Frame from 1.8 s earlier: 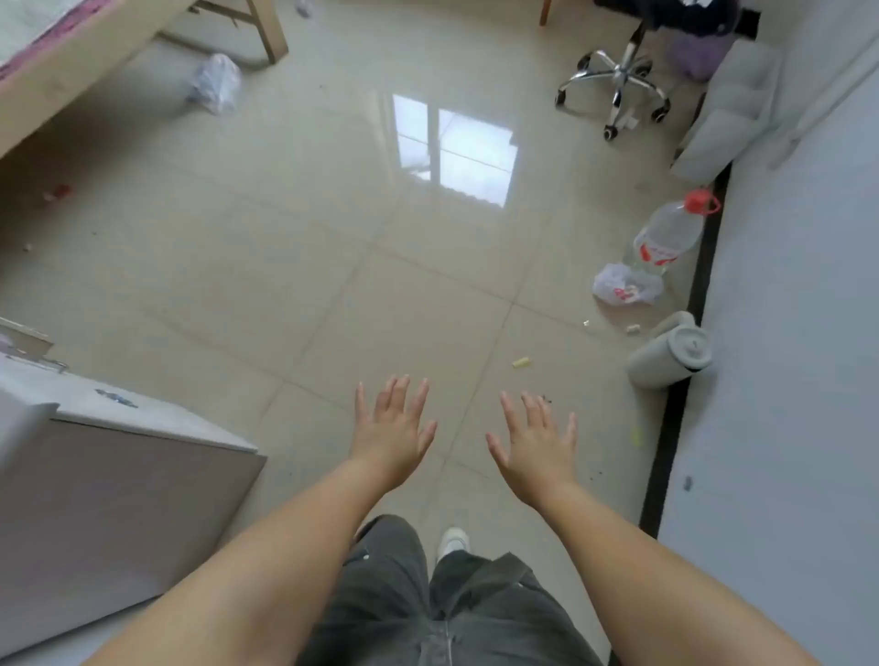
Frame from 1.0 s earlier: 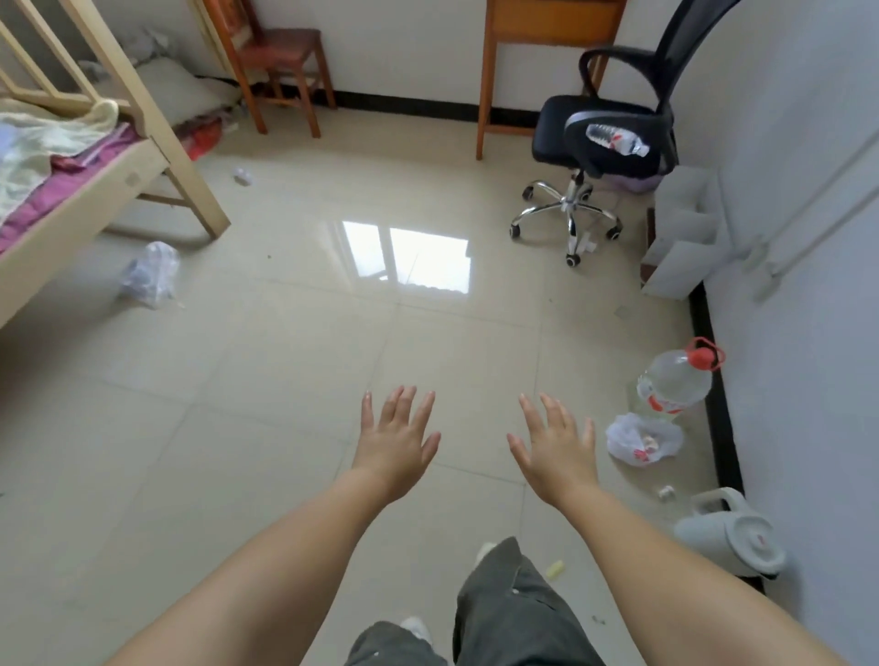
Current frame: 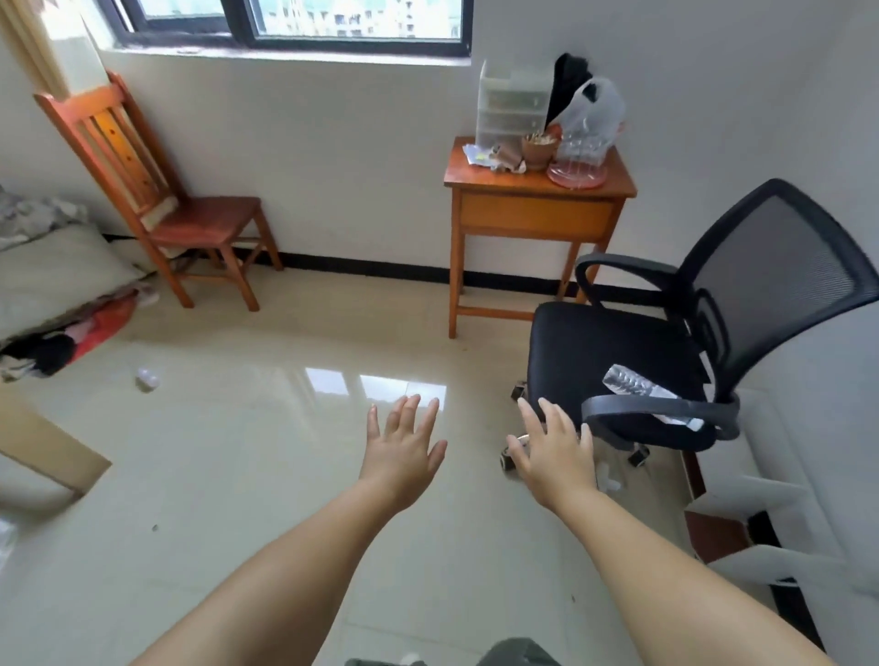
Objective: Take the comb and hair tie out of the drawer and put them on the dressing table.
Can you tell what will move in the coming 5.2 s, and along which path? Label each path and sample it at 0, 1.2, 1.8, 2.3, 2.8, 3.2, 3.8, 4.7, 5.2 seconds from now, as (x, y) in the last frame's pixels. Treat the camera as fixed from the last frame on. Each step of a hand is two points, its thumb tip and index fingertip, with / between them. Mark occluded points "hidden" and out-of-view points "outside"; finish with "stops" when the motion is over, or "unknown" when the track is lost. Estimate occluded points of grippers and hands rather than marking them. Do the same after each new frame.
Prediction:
pair of teal combs: hidden hidden hidden (505, 101) (505, 101) (504, 108) (513, 96) (550, 147) (388, 310)
beige hair tie: hidden hidden hidden (491, 111) (496, 111) (494, 119) (495, 112) (526, 135) (406, 284)
left hand: (440, 436)/(430, 394) (477, 117)/(476, 102) (488, 84)/(488, 89) (478, 91)/(490, 82) (493, 105)/(494, 108) (490, 113)/(492, 115) (495, 106)/(494, 112) (532, 138)/(523, 131) (414, 271)/(417, 279)
right hand: (514, 436)/(523, 401) (503, 125)/(509, 124) (506, 109)/(503, 104) (502, 125)/(500, 120) (519, 89)/(518, 93) (515, 116)/(519, 115) (523, 100)/(523, 102) (545, 164)/(554, 167) (351, 314)/(359, 323)

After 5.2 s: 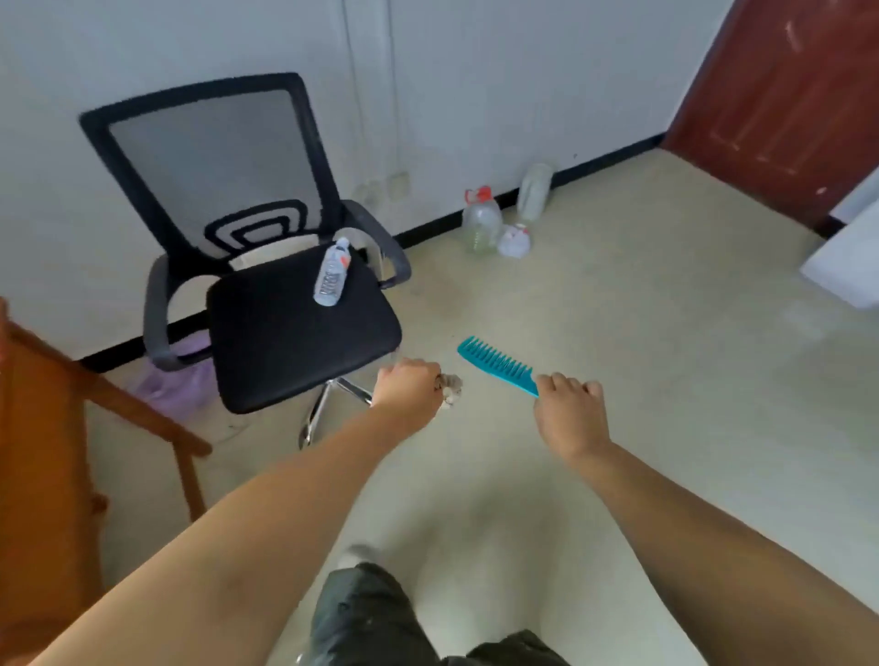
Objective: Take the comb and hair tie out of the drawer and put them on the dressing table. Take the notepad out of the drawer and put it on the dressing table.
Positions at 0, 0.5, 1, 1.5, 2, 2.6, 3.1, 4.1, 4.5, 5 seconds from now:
pair of teal combs: (505, 369) (828, 512) outside outside outside outside outside outside outside hidden
beige hair tie: (448, 390) (815, 508) outside outside outside outside outside outside outside hidden
left hand: (432, 381)/(429, 384) (821, 491)/(791, 484) outside outside outside outside outside outside outside outside
right hand: (545, 407)/(542, 392) outside outside outside outside outside outside outside outside outside

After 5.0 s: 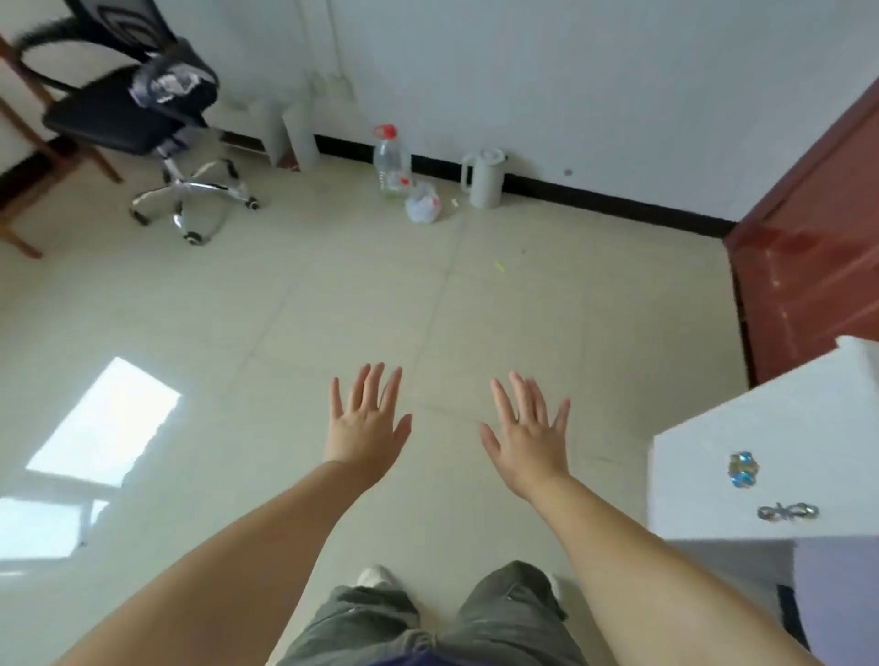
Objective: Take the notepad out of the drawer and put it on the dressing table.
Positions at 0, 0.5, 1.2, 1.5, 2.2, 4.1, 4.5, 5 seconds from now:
left hand: (407, 411)/(391, 364) (201, 343)/(169, 318) (56, 183)/(24, 173) outside outside outside outside outside
right hand: (483, 422)/(496, 380) (271, 318)/(270, 282) (127, 154)/(117, 135) (46, 103)/(41, 87) outside outside outside outside

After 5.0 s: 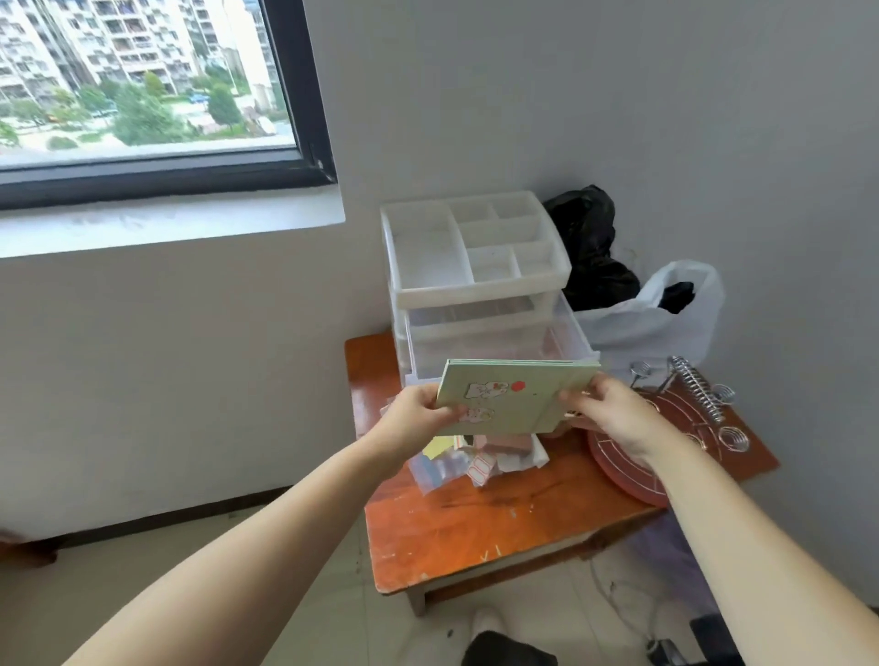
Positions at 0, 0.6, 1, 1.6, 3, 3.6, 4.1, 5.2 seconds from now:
translucent plastic drawer: (494, 343) (411, 308) (479, 319) hidden hidden hidden hidden hidden
green cartoon notepad: (511, 397) (495, 318) (561, 452) outside hidden hidden hidden hidden
left hand: (459, 410)/(475, 401) (451, 334)/(456, 329) (509, 405)/(517, 415) outside unknown
right hand: (558, 392)/(552, 377) (528, 313)/(519, 302) (590, 393)/(587, 382) outside unknown

